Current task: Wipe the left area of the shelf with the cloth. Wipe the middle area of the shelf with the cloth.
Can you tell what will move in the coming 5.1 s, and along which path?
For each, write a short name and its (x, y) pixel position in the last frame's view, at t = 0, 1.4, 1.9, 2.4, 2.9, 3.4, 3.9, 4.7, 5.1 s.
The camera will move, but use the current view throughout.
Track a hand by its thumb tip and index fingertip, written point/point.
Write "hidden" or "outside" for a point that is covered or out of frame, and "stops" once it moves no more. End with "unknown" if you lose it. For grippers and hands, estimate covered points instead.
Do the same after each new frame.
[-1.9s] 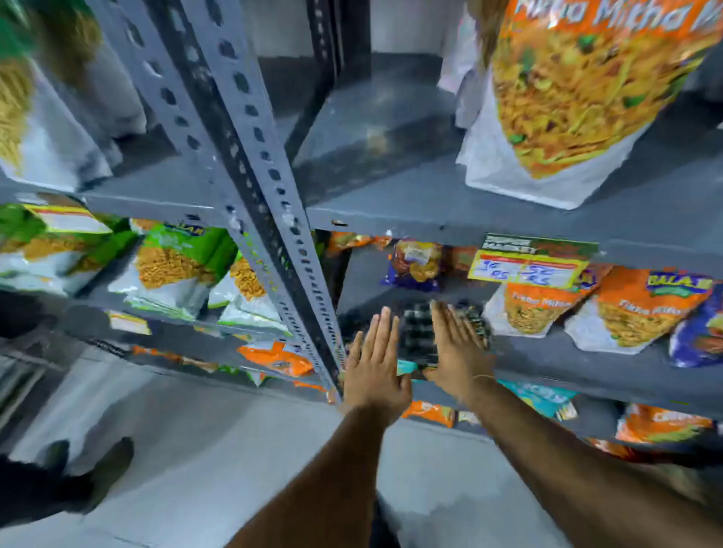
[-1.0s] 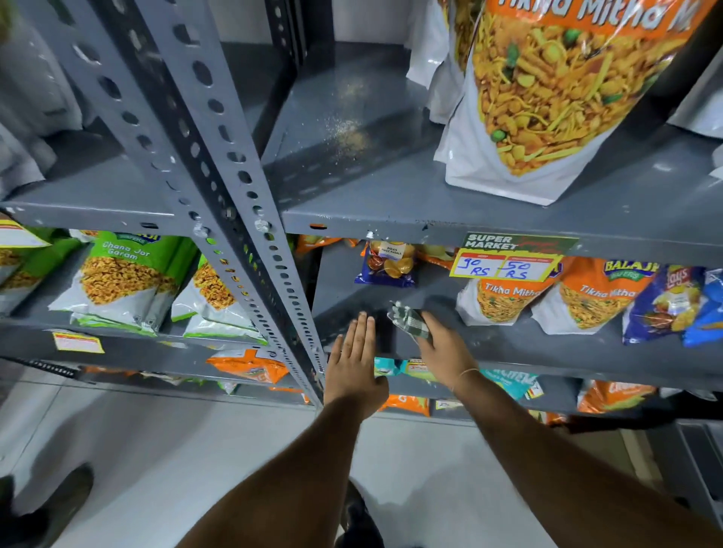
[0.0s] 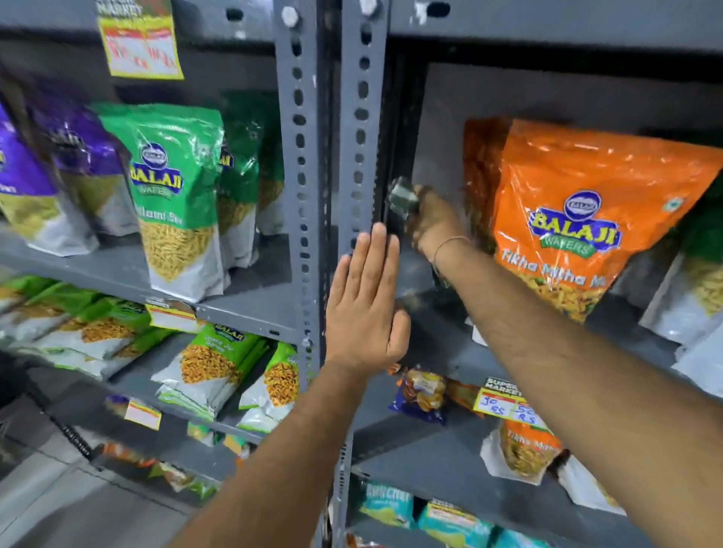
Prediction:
green and white checkered cloth: (401, 198) (398, 222) (428, 256) (436, 271) (444, 311) (443, 301) (399, 290) (615, 372) (706, 321)
left hand: (396, 303)/(385, 236) (395, 295)/(385, 236) (396, 297)/(385, 236) (393, 293)/(380, 236) (395, 295)/(379, 241) (394, 294)/(374, 241) (391, 303)/(376, 248) (525, 370)/(511, 310) (592, 362)/(582, 302)
right hand: (406, 207)/(400, 211) (398, 234)/(393, 226) (363, 269)/(371, 254) (375, 293)/(366, 269) (386, 329)/(378, 325) (385, 318)/(376, 308) (389, 283)/(389, 287) (563, 293)/(579, 332) (668, 250)/(690, 283)

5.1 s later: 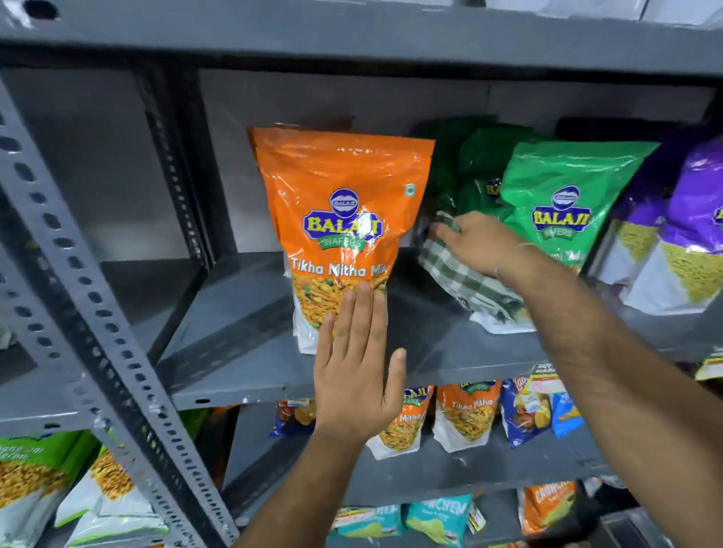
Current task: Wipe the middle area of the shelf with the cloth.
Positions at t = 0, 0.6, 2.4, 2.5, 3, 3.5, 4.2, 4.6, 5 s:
green and white checkered cloth: (465, 280) (405, 254) hidden hidden hidden (422, 330) (429, 355) (406, 305) (437, 328)
left hand: (391, 343)/(369, 292) (313, 364)/(294, 316) (300, 356)/(286, 309) stops
right hand: (432, 226)/(452, 251) (400, 248)/(408, 253) (369, 259)/(367, 256) (375, 274)/(369, 271) (388, 268)/(373, 262) (426, 337)/(407, 317) (435, 366)/(413, 342) (421, 311)/(412, 308) (440, 318)/(422, 297)

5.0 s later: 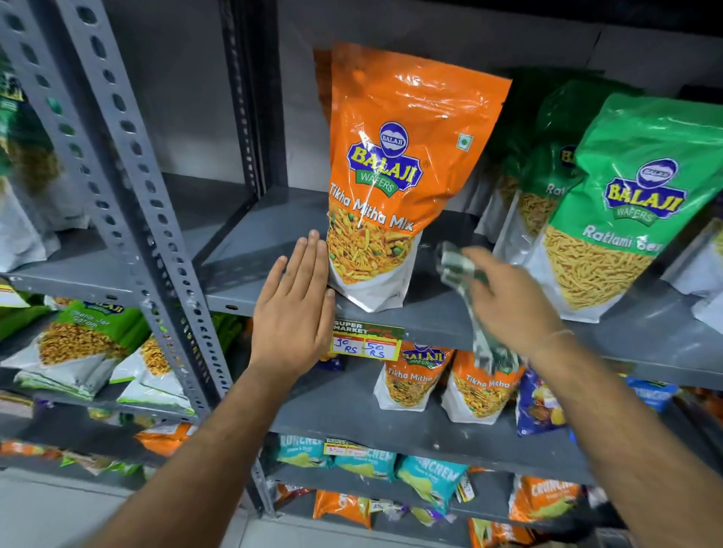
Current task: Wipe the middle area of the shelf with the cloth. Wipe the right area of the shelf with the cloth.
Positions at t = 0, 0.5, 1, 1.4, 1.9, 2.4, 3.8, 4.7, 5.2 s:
green and white checkered cloth: (465, 292) (456, 324) (444, 288) (447, 272) (518, 377) (712, 310) hidden (632, 297) (643, 302)
left hand: (323, 289)/(314, 242) (339, 287)/(313, 240) (373, 292)/(309, 237) (365, 289)/(307, 241) (399, 309)/(365, 250) (550, 325)/(534, 273) stops
right hand: (471, 282)/(457, 257) (469, 328)/(446, 295) (451, 300)/(435, 278) (464, 284)/(449, 267) (548, 367)/(512, 320) (722, 290)/(719, 272) (596, 261)/(577, 245) (646, 298)/(627, 290) (648, 313)/(636, 303)

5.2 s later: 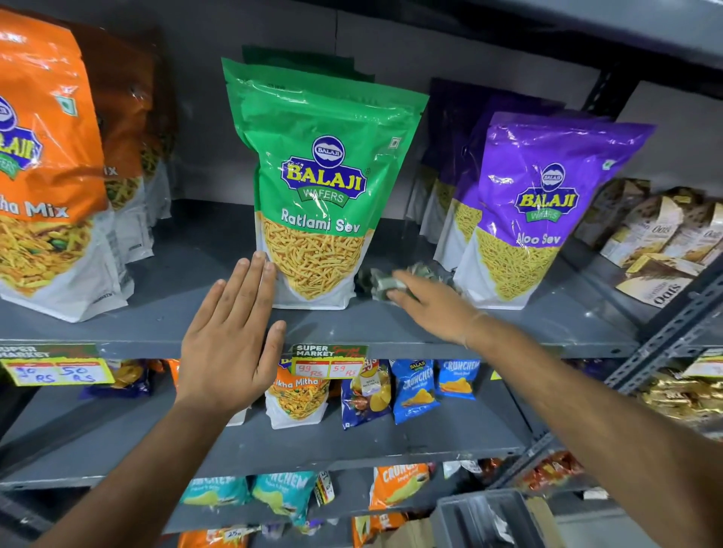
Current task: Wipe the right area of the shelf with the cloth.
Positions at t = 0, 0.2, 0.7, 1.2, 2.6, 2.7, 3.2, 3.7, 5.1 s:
green and white checkered cloth: (391, 282) (410, 328) (397, 297) (466, 335) hidden hidden (548, 291) (556, 295) (569, 361)
left hand: (273, 320)/(262, 266) (274, 319)/(261, 265) (274, 320)/(261, 266) (349, 347)/(350, 288) (485, 331)/(460, 282) (485, 332)/(462, 282) (485, 333)/(460, 281) (486, 333)/(462, 281) (491, 332)/(463, 282)
right hand: (390, 293)/(390, 284) (421, 339)/(419, 329) (414, 306)/(401, 290) (469, 320)/(459, 310) (499, 237)/(491, 236) (505, 235)/(496, 234) (555, 304)/(537, 286) (566, 307)/(548, 284) (605, 367)/(577, 327)

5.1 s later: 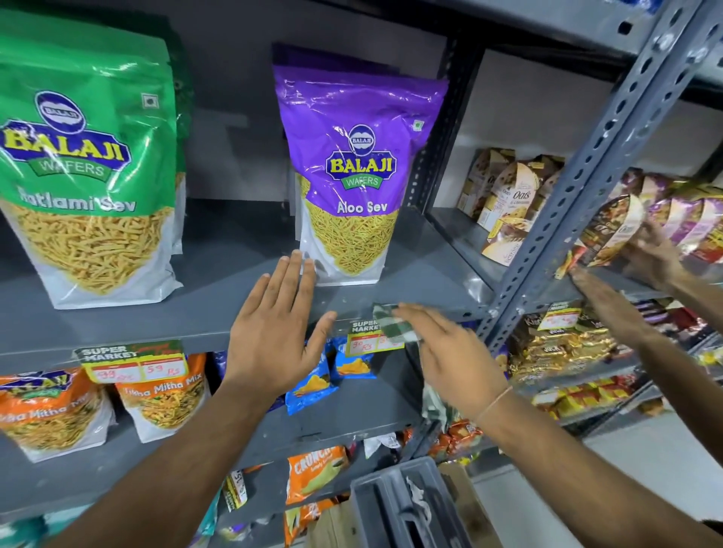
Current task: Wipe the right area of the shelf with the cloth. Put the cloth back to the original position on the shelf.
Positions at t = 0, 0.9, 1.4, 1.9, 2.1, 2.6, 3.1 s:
green and white checkered cloth: (401, 330) (364, 316) (273, 387) (2, 520) outside outside outside
left hand: (326, 309)/(301, 260) (316, 312)/(303, 260) (217, 390)/(211, 327) outside outside outside outside
right hand: (435, 331)/(404, 295) (387, 324)/(357, 297) (285, 396)/(262, 380) (45, 515)/outside outside outside outside

